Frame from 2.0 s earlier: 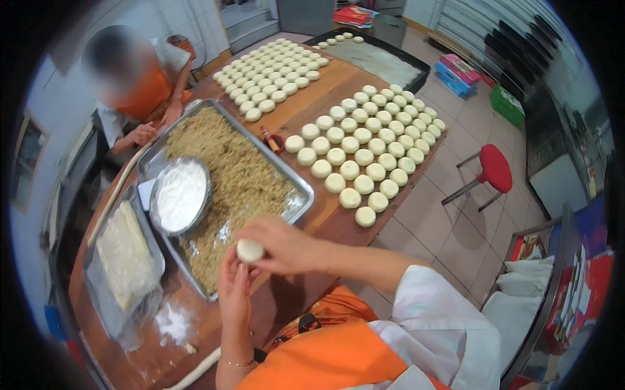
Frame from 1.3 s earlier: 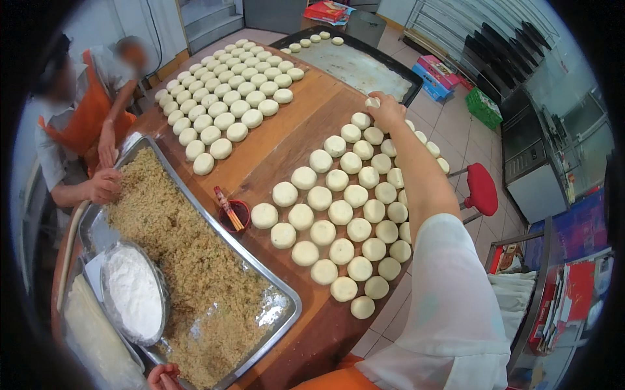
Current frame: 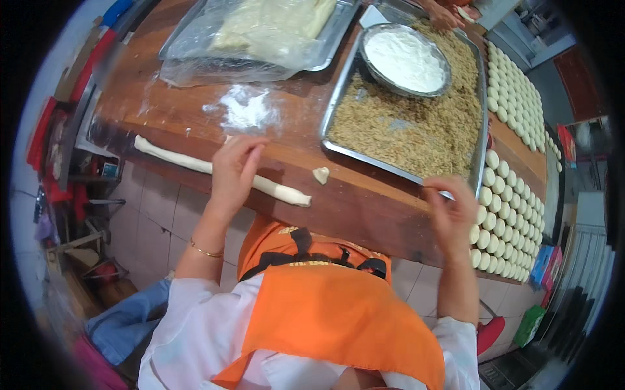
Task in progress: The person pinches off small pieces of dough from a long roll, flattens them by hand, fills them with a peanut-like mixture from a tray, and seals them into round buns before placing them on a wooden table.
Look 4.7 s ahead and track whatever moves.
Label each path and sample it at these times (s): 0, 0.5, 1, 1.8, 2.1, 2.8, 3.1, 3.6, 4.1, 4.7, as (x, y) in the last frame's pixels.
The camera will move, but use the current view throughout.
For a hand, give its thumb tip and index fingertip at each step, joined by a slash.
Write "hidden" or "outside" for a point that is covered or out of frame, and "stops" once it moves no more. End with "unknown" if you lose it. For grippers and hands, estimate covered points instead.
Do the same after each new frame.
dough piece for a bun: hidden hidden hidden (294, 147) (273, 146) (285, 153) (286, 150) (288, 150) (250, 106) (307, 138)
small dough scrap: (321, 175) (321, 175) (321, 175) (271, 153) hidden hidden hidden hidden hidden hidden
left hand: (261, 150)/(265, 141) (281, 196)/(283, 182) (285, 191)/(285, 186) (274, 159)/(270, 147) (265, 149)/(262, 141) (300, 111)/(297, 86) (308, 115)/(298, 87) (286, 137)/(290, 124) (242, 99)/(243, 93) (300, 128)/(317, 117)
right hand: (431, 190)/(430, 184) (289, 197)/(292, 184) (292, 193)/(298, 190) (301, 149)/(307, 143) (285, 148)/(281, 140) (330, 171)/(325, 163) (338, 181)/(334, 174) (338, 196)/(333, 191) (359, 191)/(354, 186) (350, 135)/(359, 108)

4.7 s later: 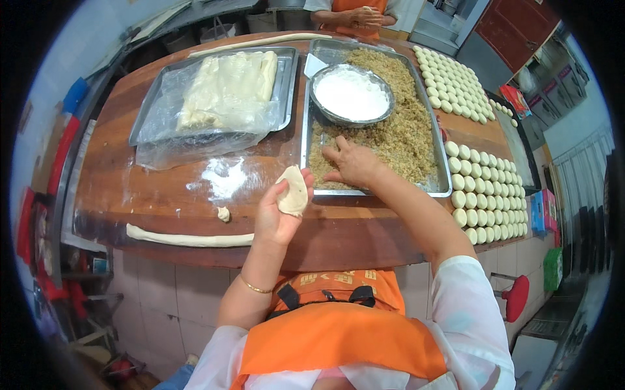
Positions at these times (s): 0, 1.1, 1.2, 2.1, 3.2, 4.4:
dough piece for a bun: (292, 191) (310, 197) (309, 195) (330, 170) (320, 168) (329, 173)
left hand: (284, 183)/(295, 170) (303, 185)/(313, 176) (306, 182)/(312, 174) (325, 155)/(332, 152) (296, 148)/(328, 149) (315, 154)/(325, 154)
right hand: (326, 178)/(326, 152) (345, 137)/(347, 144) (345, 138)/(349, 148) (352, 130)/(344, 134) (324, 173)/(324, 164) (337, 160)/(338, 130)

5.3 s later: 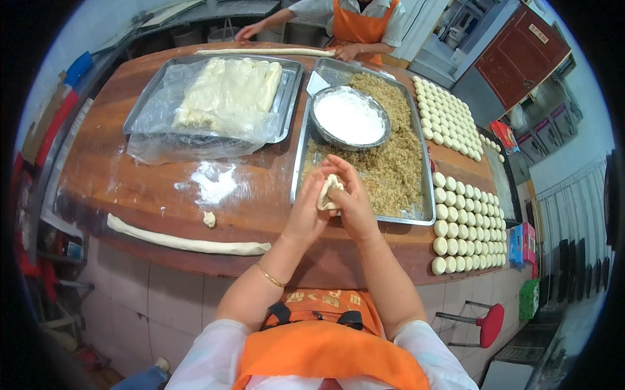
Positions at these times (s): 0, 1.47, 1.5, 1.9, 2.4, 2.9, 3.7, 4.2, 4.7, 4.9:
dough piece for a bun: (330, 193) (343, 213) (348, 213) (341, 211) (339, 224) (338, 223) (336, 229) (312, 242) (283, 223) (304, 227)
left hand: (321, 171)/(333, 170) (314, 196)/(335, 195) (315, 197)/(337, 196) (311, 201)/(330, 201) (310, 208)/(325, 219) (309, 206)/(325, 218) (303, 221)/(317, 215) (308, 223)/(310, 222) (273, 208)/(286, 208) (284, 216)/(304, 213)
right hand: (331, 191)/(327, 163) (322, 207)/(313, 198) (326, 206)/(315, 197) (325, 205)/(312, 200) (324, 219)/(308, 208) (322, 216)/(299, 210) (328, 218)/(303, 217) (302, 242)/(304, 221) (301, 240)/(303, 208) (287, 225)/(282, 210)

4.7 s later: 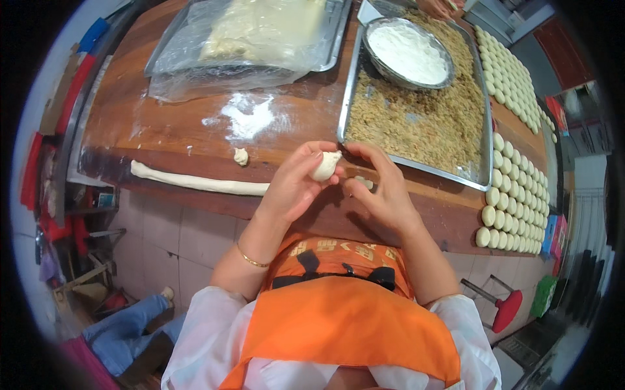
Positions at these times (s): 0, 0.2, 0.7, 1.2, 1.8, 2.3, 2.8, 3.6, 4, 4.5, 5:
dough piece for a bun: (325, 166) (350, 173) (319, 162) (291, 144) (286, 150) (286, 159) (289, 154) (402, 146) (530, 174) (528, 156) (497, 129)
left hand: (314, 148)/(330, 148) (327, 157)/(350, 156) (326, 167)/(322, 144) (308, 142)/(303, 139) (289, 103)/(285, 100) (294, 120)/(285, 101) (289, 110)/(283, 96) (395, 146)/(397, 131) (421, 142)/(421, 133) (412, 128)/(416, 125) (405, 135)/(408, 133)
right hand: (345, 187)/(350, 149) (331, 169)/(325, 151) (386, 143)/(357, 131) (368, 165)/(357, 163) (378, 171)/(369, 169) (384, 167)/(375, 165) (384, 172)/(376, 169) (390, 167)/(401, 133) (519, 170)/(523, 163) (519, 157)/(523, 149) (489, 130)/(490, 118)

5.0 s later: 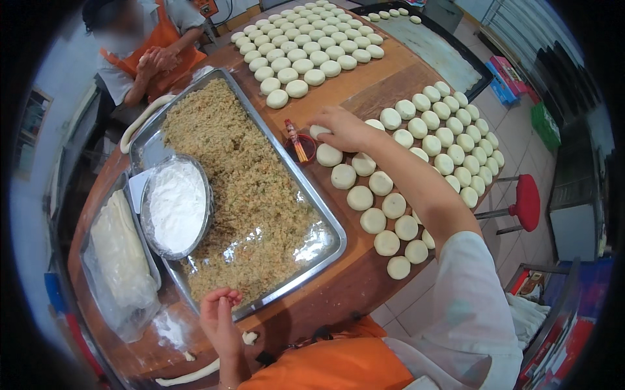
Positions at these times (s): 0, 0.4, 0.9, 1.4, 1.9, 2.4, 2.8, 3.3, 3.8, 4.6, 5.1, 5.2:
dough piece for a bun: hidden hidden hidden hidden hidden hidden hidden hidden (211, 350) (225, 342) (238, 337) (235, 334)
small dough lump: (188, 356) (188, 356) (188, 356) (188, 356) (188, 356) (188, 356) (188, 356) (188, 356) (188, 356) (213, 350) hidden hidden
left hand: (223, 297)/(225, 289) (228, 294)/(231, 289) (231, 296)/(233, 290) (237, 296)/(239, 290) (230, 306)/(233, 300) (205, 358)/(198, 350) (224, 361)/(210, 357) (225, 354)/(223, 353) (232, 362)/(224, 356) (232, 349)/(227, 345) (211, 316)/(190, 304) (212, 312)/(188, 301)
right hand: (319, 137)/(309, 122) (318, 138)/(307, 126) (306, 160)/(301, 128) (320, 136)/(311, 125) (331, 113)/(321, 102) (255, 328)/(247, 331) (224, 357)/(210, 352) (228, 356)/(228, 346) (218, 356)/(208, 350) (252, 336)/(233, 337) (257, 336)/(244, 340) (254, 334)/(240, 337)

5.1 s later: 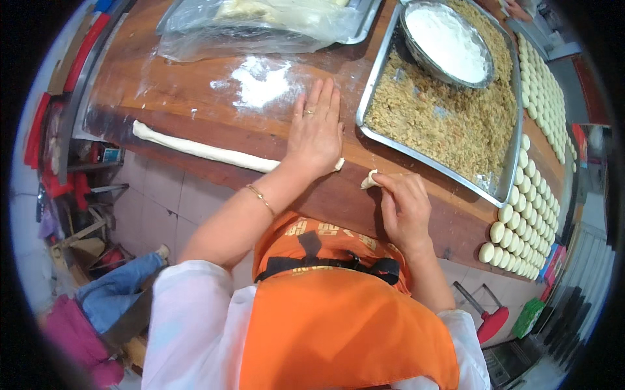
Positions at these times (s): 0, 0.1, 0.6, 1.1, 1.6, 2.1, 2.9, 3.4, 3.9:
dough piece for a bun: (336, 164) (333, 159) (334, 161) (323, 155) (241, 83) (307, 122) (336, 148) (350, 159) (366, 161)
left hand: (338, 119)/(339, 87) (341, 117)/(340, 82) (346, 114)/(344, 79) (315, 142)/(316, 130) (232, 79)/(238, 73) (288, 109)/(310, 100) (327, 135)/(347, 115) (345, 145)/(364, 131) (366, 144)/(385, 137)
right hand: (388, 185)/(380, 175) (391, 181)/(383, 170) (400, 186)/(394, 176) (400, 193)/(392, 184) (435, 163)/(432, 149) (455, 149)/(457, 139) (430, 91)/(431, 96) (443, 95)/(442, 102) (460, 109)/(461, 116)

